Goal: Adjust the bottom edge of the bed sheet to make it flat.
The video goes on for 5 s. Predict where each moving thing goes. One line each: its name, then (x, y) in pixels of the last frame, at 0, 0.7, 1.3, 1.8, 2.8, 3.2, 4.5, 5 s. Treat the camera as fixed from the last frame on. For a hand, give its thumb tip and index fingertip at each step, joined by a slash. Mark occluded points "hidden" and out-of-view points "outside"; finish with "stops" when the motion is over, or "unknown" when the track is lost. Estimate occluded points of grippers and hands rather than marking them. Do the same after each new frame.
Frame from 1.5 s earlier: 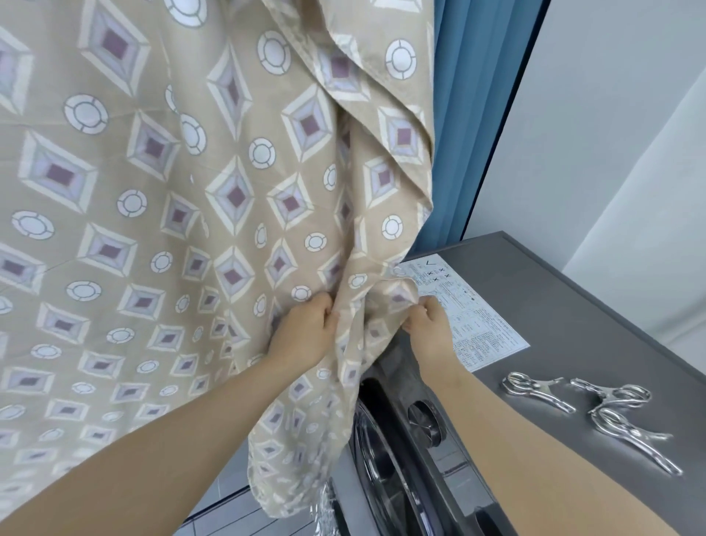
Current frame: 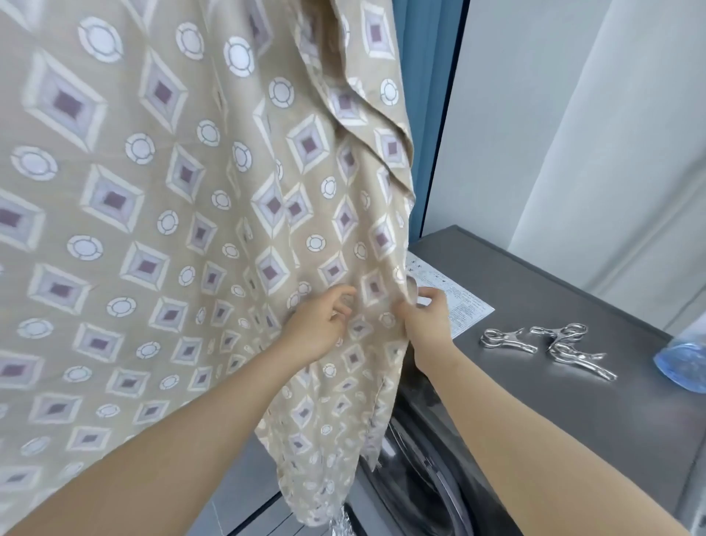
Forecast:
beige diamond-patterned bed sheet: (199, 232) (221, 208) (181, 123) (121, 0) outside outside outside outside
left hand: (333, 314)/(357, 289) (359, 288)/(370, 263) (346, 158)/(359, 136) (315, 14)/outside outside outside outside outside
right hand: (399, 301)/(412, 295) (451, 251)/(445, 266) (370, 153)/(398, 119) (372, 13)/outside outside outside outside unknown

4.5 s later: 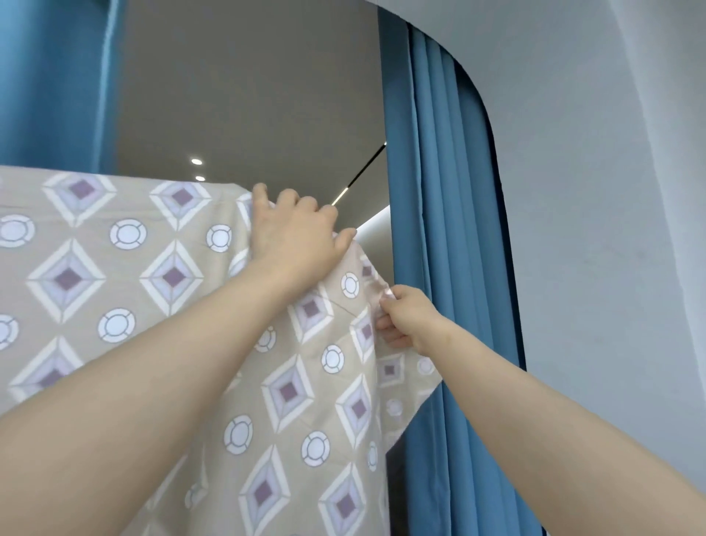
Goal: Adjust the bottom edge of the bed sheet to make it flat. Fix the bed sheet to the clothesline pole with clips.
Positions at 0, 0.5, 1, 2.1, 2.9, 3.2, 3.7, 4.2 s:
beige diamond-patterned bed sheet: (210, 354) (183, 346) (189, 345) outside stops
left hand: (349, 225)/(324, 226) (319, 208)/(300, 227) (317, 205)/(302, 223) (277, 281)/(280, 248) outside outside outside outside

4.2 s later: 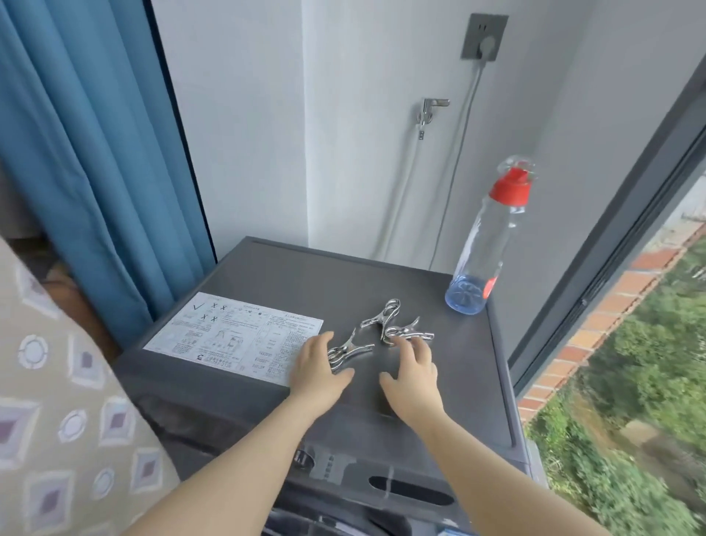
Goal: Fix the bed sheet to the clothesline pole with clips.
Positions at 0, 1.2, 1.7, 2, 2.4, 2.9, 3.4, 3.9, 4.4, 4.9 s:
large metal clip: (349, 350) (242, 319) (127, 388) outside outside hidden hidden hidden hidden hidden
large metal clip: (383, 316) (289, 332) (181, 393) (76, 484) outside hidden hidden hidden hidden hidden
large metal clip: (407, 334) (318, 347) (212, 390) (160, 444) outside hidden hidden hidden outside hidden
left hand: (348, 363)/(327, 327) (237, 325)/(250, 325) (149, 375)/(140, 384) (26, 500)/(6, 513) outside unknown
right hand: (389, 372)/(391, 335) (324, 305)/(304, 320) (205, 339)/(180, 367) (129, 399)/(125, 423) outside unknown

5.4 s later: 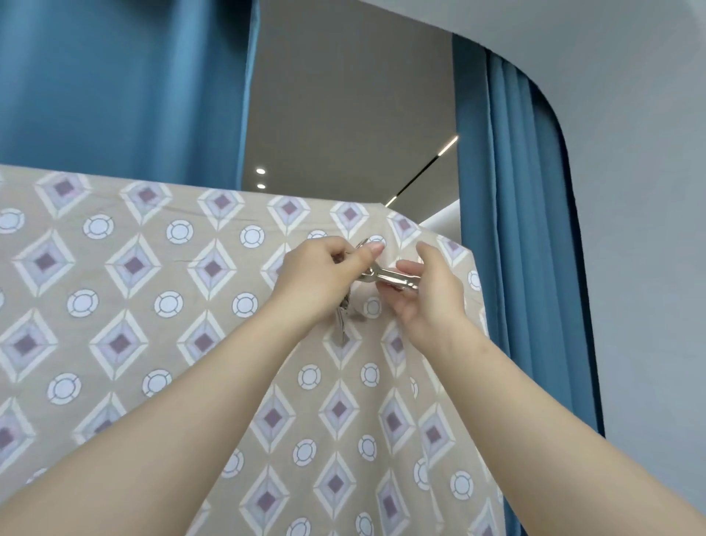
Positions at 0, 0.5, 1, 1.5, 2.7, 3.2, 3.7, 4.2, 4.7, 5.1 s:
large metal clip: (355, 251) (342, 177) hidden hidden (312, 120) (253, 161) outside outside hidden outside
large metal clip: (343, 313) (344, 222) hidden hidden (351, 157) (284, 220) (54, 215) outside outside outside
large metal clip: (389, 276) (389, 226) (412, 217) (414, 207) (383, 224) (383, 224) hidden hidden hidden hidden
left hand: (380, 237)/(370, 269) (342, 141)/(353, 182) (348, 180)/(341, 194) (344, 181)/(340, 200) (327, 142)/(328, 130) (269, 195)/(268, 179) outside outside outside outside
right hand: (412, 248)/(398, 265) (431, 208)/(407, 210) (465, 186)/(434, 189) (472, 144)/(442, 161) (381, 148)/(371, 168) (299, 202)/(303, 202) (52, 163)/(20, 130) outside outside outside

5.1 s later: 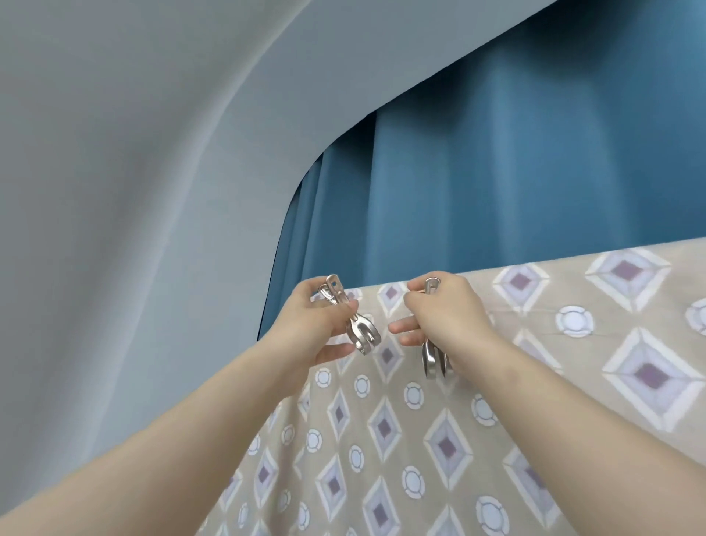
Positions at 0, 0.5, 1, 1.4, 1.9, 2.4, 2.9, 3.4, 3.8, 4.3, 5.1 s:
large metal clip: (350, 315) (296, 301) (309, 280) (309, 281) (314, 278) (322, 280) (324, 298) (271, 297) stops
large metal clip: (434, 335) (359, 317) (364, 311) (368, 310) (385, 309) (389, 310) (381, 315) (347, 306) (326, 299) (301, 302) (262, 320)
left hand: (360, 300)/(342, 277) (300, 281)/(302, 276) (318, 263)/(323, 258) (306, 253)/(323, 261) (314, 241)/(319, 251) (332, 243)/(334, 253) (326, 268)/(325, 257) (327, 305)/(325, 306) (309, 294)/(304, 302) (278, 307)/(297, 306) (249, 308)/(250, 305)
right hand: (411, 292)/(402, 288) (344, 283)/(337, 277) (326, 284)/(330, 295) (330, 286)/(338, 299) (351, 285)/(361, 297) (357, 289)/(364, 299) (354, 296)/(360, 280) (340, 310)/(336, 251) (327, 313)/(336, 271) (303, 311)/(306, 320) (328, 301)/(360, 300)

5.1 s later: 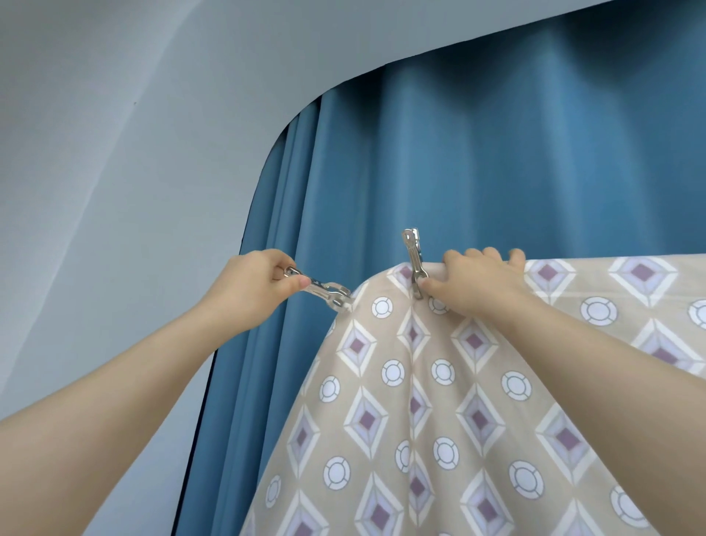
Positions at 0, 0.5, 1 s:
large metal clip: (320, 290) (339, 308) (355, 308)
left hand: (307, 270)/(296, 267) (324, 282)/(312, 289) (340, 284)/(337, 299)

